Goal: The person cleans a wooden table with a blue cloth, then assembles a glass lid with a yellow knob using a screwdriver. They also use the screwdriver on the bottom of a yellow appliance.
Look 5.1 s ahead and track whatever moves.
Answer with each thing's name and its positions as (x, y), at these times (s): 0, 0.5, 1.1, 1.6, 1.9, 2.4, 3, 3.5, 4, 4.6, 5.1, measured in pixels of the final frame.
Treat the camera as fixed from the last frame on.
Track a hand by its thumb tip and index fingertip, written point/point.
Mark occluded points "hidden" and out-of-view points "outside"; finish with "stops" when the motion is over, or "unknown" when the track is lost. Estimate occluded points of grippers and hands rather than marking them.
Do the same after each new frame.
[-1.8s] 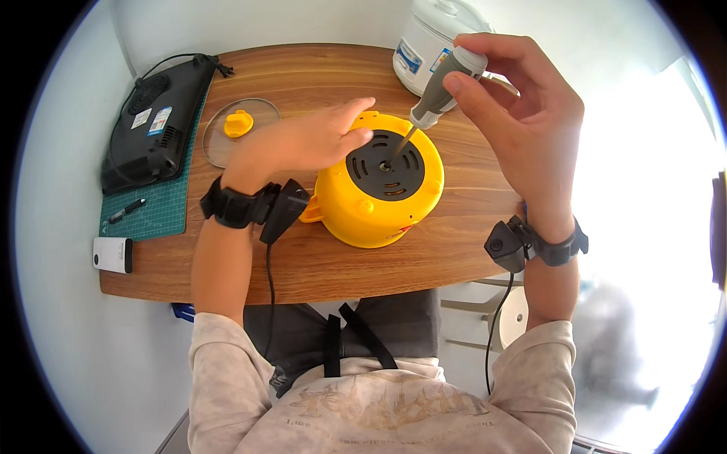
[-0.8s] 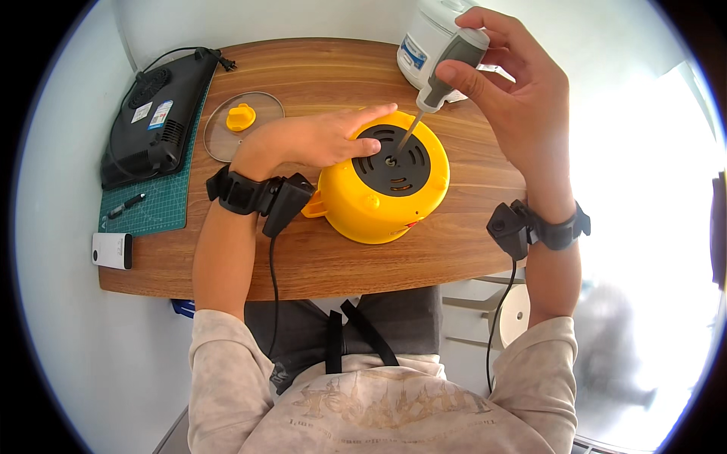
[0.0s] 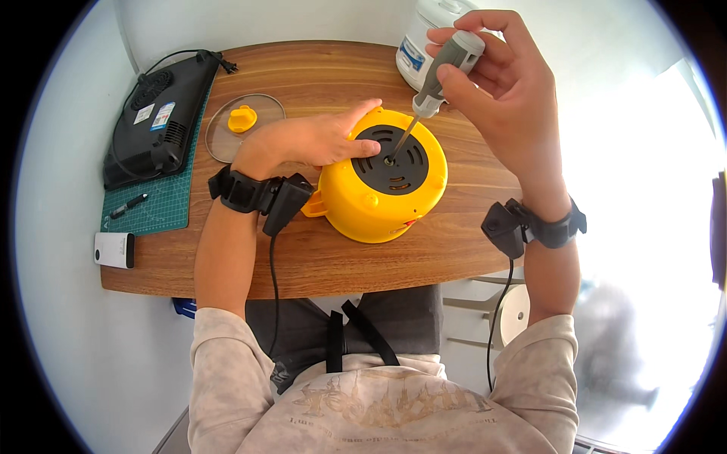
grey and white screwdriver: (437, 85) (433, 84) (441, 86) (440, 93) (438, 86) (439, 84) (439, 93) (445, 94) (444, 90) (457, 94) (460, 101)
right hand: (432, 66)/(443, 29) (447, 70)/(454, 25) (448, 72)/(459, 31) (460, 71)/(460, 33) (456, 66)/(458, 32) (460, 63)/(464, 31) (452, 71)/(464, 33) (461, 73)/(470, 39) (451, 79)/(457, 36) (467, 80)/(473, 39) (475, 85)/(482, 45)

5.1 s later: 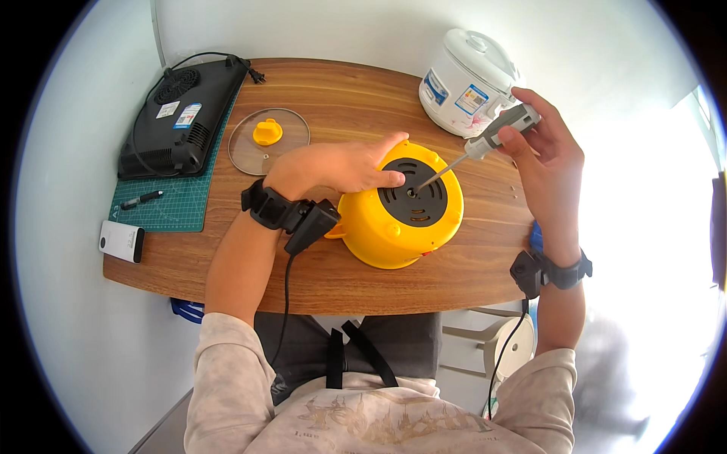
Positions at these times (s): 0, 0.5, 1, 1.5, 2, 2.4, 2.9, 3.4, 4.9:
grey and white screwdriver: (483, 143) (488, 146) (463, 138) (467, 141) (485, 152) (492, 157) (462, 135) stops
right hand: (498, 130)/(508, 92) (505, 134)/(517, 98) (463, 141)/(471, 83) (464, 135)/(478, 82) (504, 141)/(515, 97) (514, 147)/(527, 107) (459, 127)/(462, 71) (477, 120)/(482, 69) (485, 120)/(500, 80)

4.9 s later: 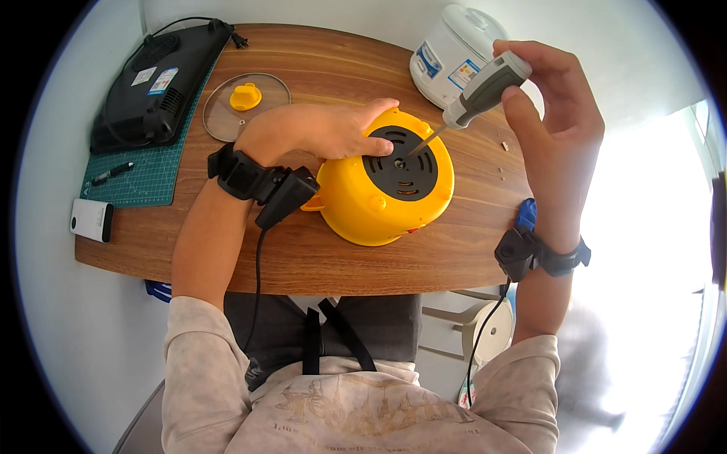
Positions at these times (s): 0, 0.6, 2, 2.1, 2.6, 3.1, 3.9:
right hand: (492, 88)/(511, 49) (499, 93)/(513, 58) (496, 88)/(510, 51) (499, 90)/(503, 53) (507, 94)/(510, 57) (507, 91)/(517, 55) (491, 104)/(505, 54)

